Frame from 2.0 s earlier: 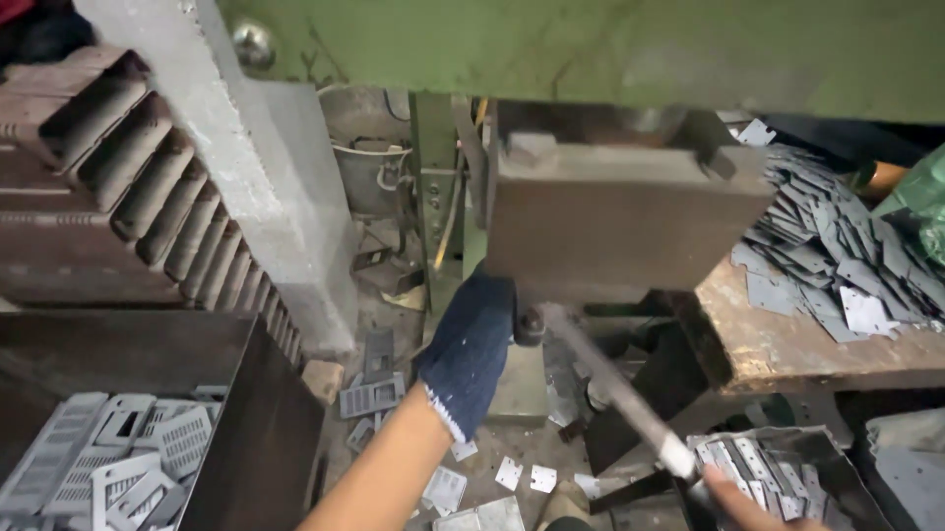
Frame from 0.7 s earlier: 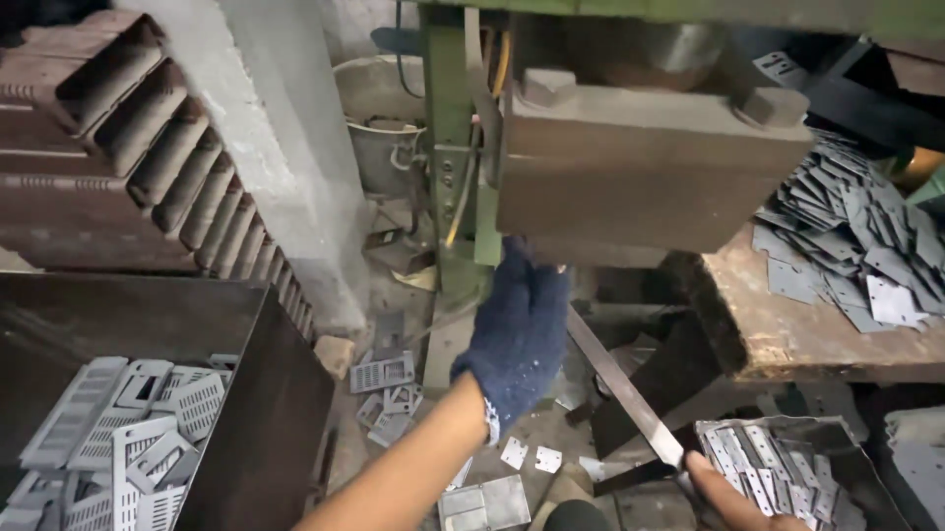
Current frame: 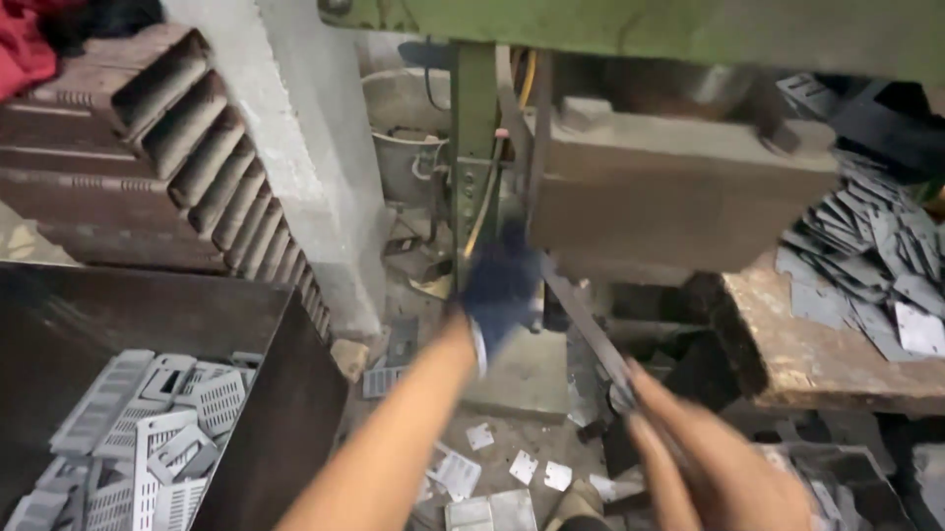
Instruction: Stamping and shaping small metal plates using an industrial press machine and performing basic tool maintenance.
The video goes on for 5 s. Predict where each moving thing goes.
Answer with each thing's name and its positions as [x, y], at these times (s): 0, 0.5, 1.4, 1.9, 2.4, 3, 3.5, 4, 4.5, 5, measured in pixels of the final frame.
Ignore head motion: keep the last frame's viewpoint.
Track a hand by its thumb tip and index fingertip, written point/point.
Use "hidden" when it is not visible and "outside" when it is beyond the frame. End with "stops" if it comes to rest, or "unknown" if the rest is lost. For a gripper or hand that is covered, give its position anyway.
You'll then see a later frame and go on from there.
flat metal file with grey handle: [595, 339] [640, 407] [563, 281] [625, 380] [652, 403] [638, 333] [586, 306] [589, 300] [595, 307] [604, 332]
left hand: [528, 257]/[534, 233] [570, 282]/[547, 238] [521, 233]/[531, 221] [560, 267]/[572, 257] [568, 310]/[577, 275] [532, 274]/[535, 263] [508, 242]/[538, 255] [514, 258]/[525, 252] [512, 258]/[525, 269] [507, 285]/[512, 260]
right hand: [646, 437]/[639, 384] [707, 521]/[686, 484] [610, 374]/[611, 324] [702, 497]/[691, 433] [746, 512]/[733, 456] [754, 434]/[728, 388] [681, 361]/[675, 349] [688, 354]/[682, 345] [705, 362]/[687, 338] [692, 405]/[681, 376]

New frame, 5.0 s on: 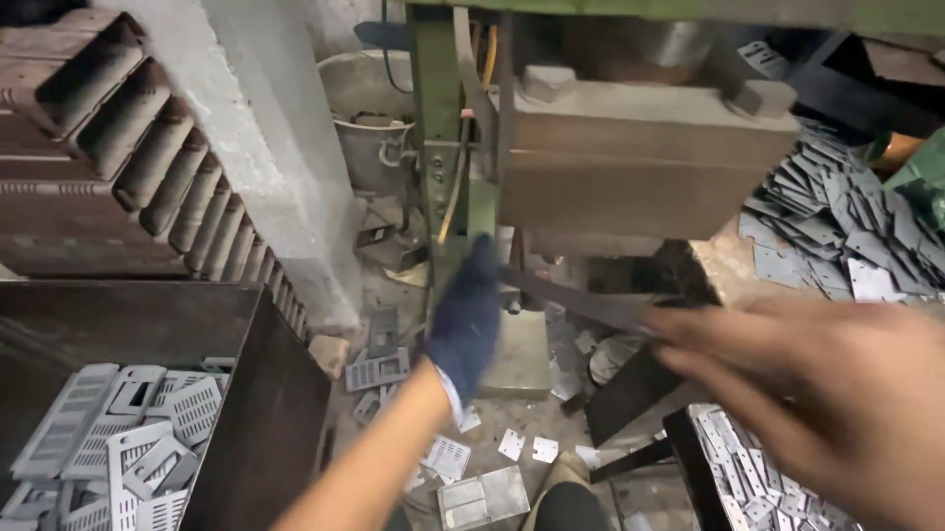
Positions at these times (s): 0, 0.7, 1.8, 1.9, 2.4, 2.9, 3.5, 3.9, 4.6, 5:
flat metal file with grey handle: [588, 304] [677, 337] [654, 323] [579, 285] [540, 273] [560, 278] [556, 261] [554, 312] [547, 308] [562, 301]
left hand: [488, 265]/[490, 240] [537, 301]/[525, 249] [518, 270]/[508, 228] [480, 264]/[472, 207] [484, 191]/[494, 143] [506, 203]/[509, 171] [507, 195]/[515, 153] [509, 250]/[523, 226] [512, 224]/[529, 197] [530, 230]/[540, 204]
right hand: [678, 367]/[665, 341] [686, 358]/[657, 318] [763, 390]/[736, 348] [676, 364]/[665, 328] [572, 361]/[578, 317] [581, 359]/[592, 321] [567, 334]/[582, 296] [560, 392]/[577, 361] [550, 395]/[566, 361] [575, 380]/[582, 343]

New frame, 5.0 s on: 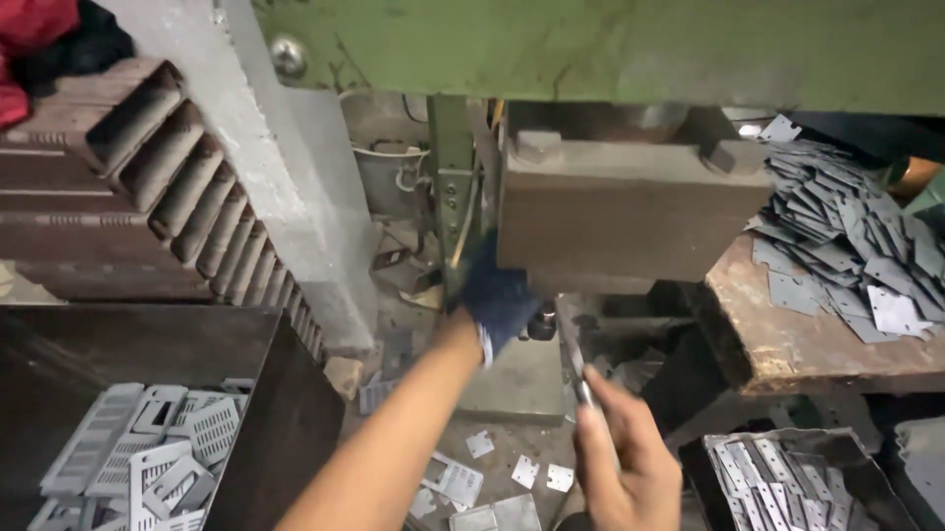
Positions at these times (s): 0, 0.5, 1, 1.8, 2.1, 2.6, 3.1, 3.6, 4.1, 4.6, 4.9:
flat metal file with grey handle: [570, 336] [571, 317] [555, 300] [637, 334] [561, 303] [584, 317] [604, 402] [585, 389] [557, 316] [546, 299] [579, 374]
left hand: [539, 265]/[549, 239] [502, 246]/[513, 210] [468, 218]/[486, 197] [526, 276]/[540, 275] [487, 254]/[501, 243] [497, 256]/[513, 237] [554, 294]/[556, 309] [556, 289]/[559, 277] [514, 246]/[518, 213] [491, 206]/[505, 171] [539, 292]/[544, 266]
right hand: [583, 416]/[590, 378] [616, 385]/[601, 355] [607, 350]/[590, 325] [727, 389]/[714, 363] [640, 366]/[634, 340] [671, 368]/[662, 353] [638, 510]/[633, 471] [598, 470]/[610, 431] [580, 397]/[589, 360] [558, 367]/[571, 330] [600, 461]/[609, 425]

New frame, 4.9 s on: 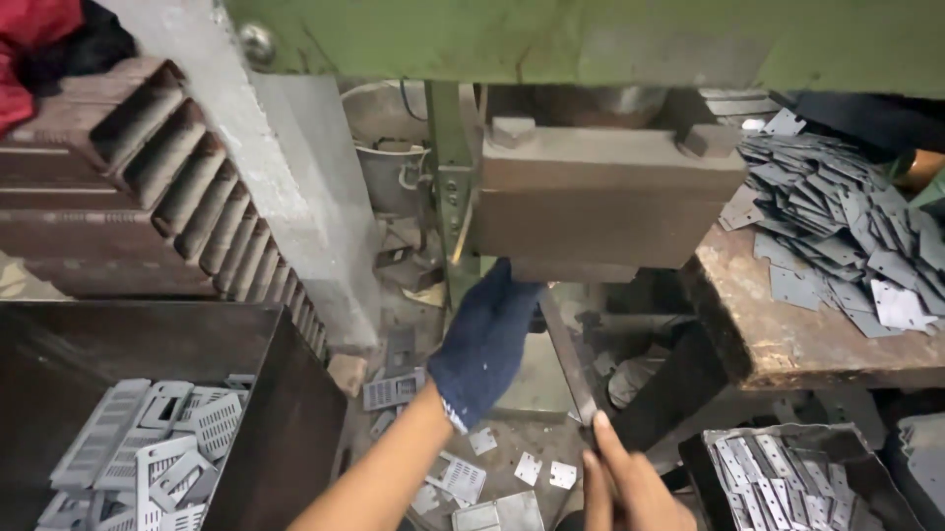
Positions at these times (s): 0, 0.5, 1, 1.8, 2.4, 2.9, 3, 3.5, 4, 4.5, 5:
flat metal file with grey handle: [570, 366] [567, 348] [544, 308] [562, 364] [565, 370] [536, 336] [543, 360] [577, 359] [531, 327] [528, 314] [540, 307]
left hand: [529, 285]/[535, 259] [507, 265]/[515, 249] [486, 243]/[488, 205] [505, 284]/[512, 275] [496, 278]/[518, 260] [476, 269]/[474, 232] [479, 286]/[488, 257] [523, 285]/[529, 250] [483, 252]/[498, 213] [469, 235]/[479, 204] [496, 229]/[497, 192]
right hand: [591, 452]/[599, 416] [596, 432]/[611, 395] [581, 397]/[588, 358] [606, 471]/[615, 427] [600, 467]/[608, 423] [573, 427]/[571, 380] [582, 450]/[582, 407] [590, 440]/[600, 405] [546, 403]/[556, 364] [549, 397]/[554, 358] [555, 387]/[568, 353]

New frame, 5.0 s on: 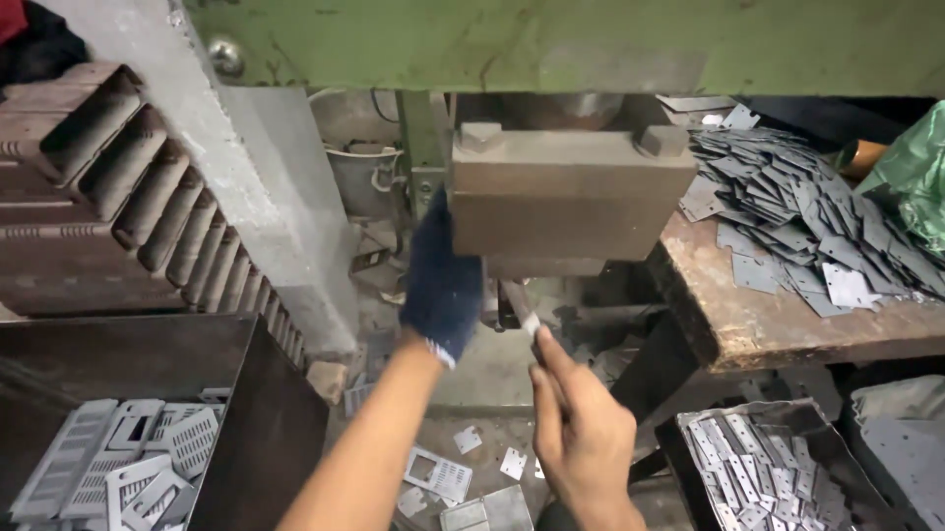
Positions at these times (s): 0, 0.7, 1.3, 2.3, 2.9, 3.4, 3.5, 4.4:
flat metal file with grey handle: [517, 299] [551, 331] [644, 349] [561, 338] [544, 328] [564, 335] [531, 315] [533, 376]
left hand: [470, 226]/[470, 190] [464, 263]/[475, 238] [559, 289]/[533, 277] [488, 254]/[495, 248] [472, 271]/[472, 252] [508, 269]/[504, 243] [468, 259]/[471, 245] [543, 360]/[556, 337]
right hand: [534, 376]/[545, 343] [595, 384]/[572, 356] [678, 446]/[658, 407] [638, 429]/[629, 384] [603, 411]/[595, 361] [632, 427]/[623, 386] [579, 393]/[575, 352] [559, 395]/[526, 411]

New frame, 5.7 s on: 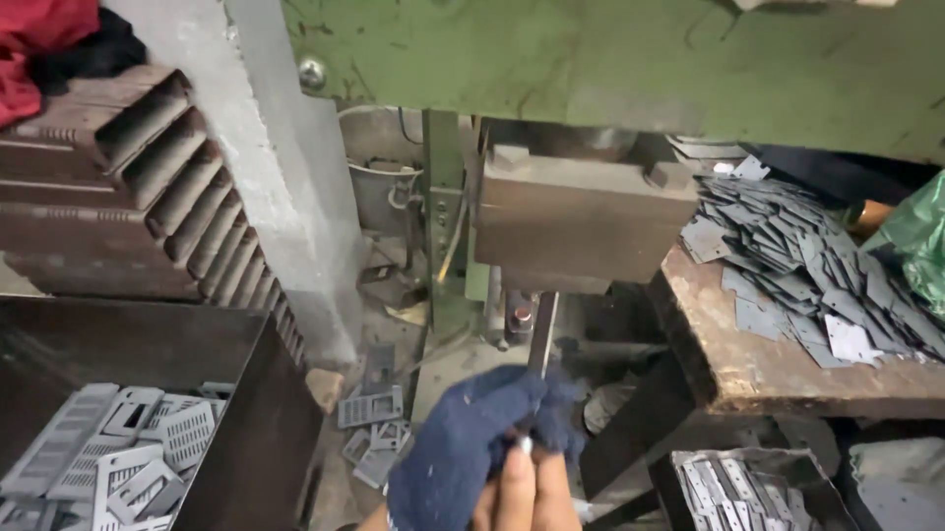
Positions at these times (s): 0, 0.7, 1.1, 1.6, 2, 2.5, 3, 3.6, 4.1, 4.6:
flat metal file with grey handle: [537, 358] [511, 336] [533, 386] [531, 384] [531, 371] [547, 354] [536, 353] [503, 301] [538, 371] [495, 286]
left hand: [526, 388]/[558, 396] [512, 304]/[529, 332] [535, 370]/[540, 374] [532, 396]/[540, 368] [546, 390]/[548, 358] [543, 358]/[545, 364] [533, 381]/[538, 373] [490, 307]/[496, 323] [504, 384]/[516, 364] [417, 250]/[434, 226]
right hand: [522, 451]/[516, 425] [511, 365]/[484, 379] [543, 416]/[513, 443] [548, 417]/[514, 436] [558, 421]/[544, 480] [573, 394]/[548, 447] [534, 401]/[501, 417] [494, 333]/[473, 357] [547, 436]/[520, 431] [549, 342]/[568, 321]

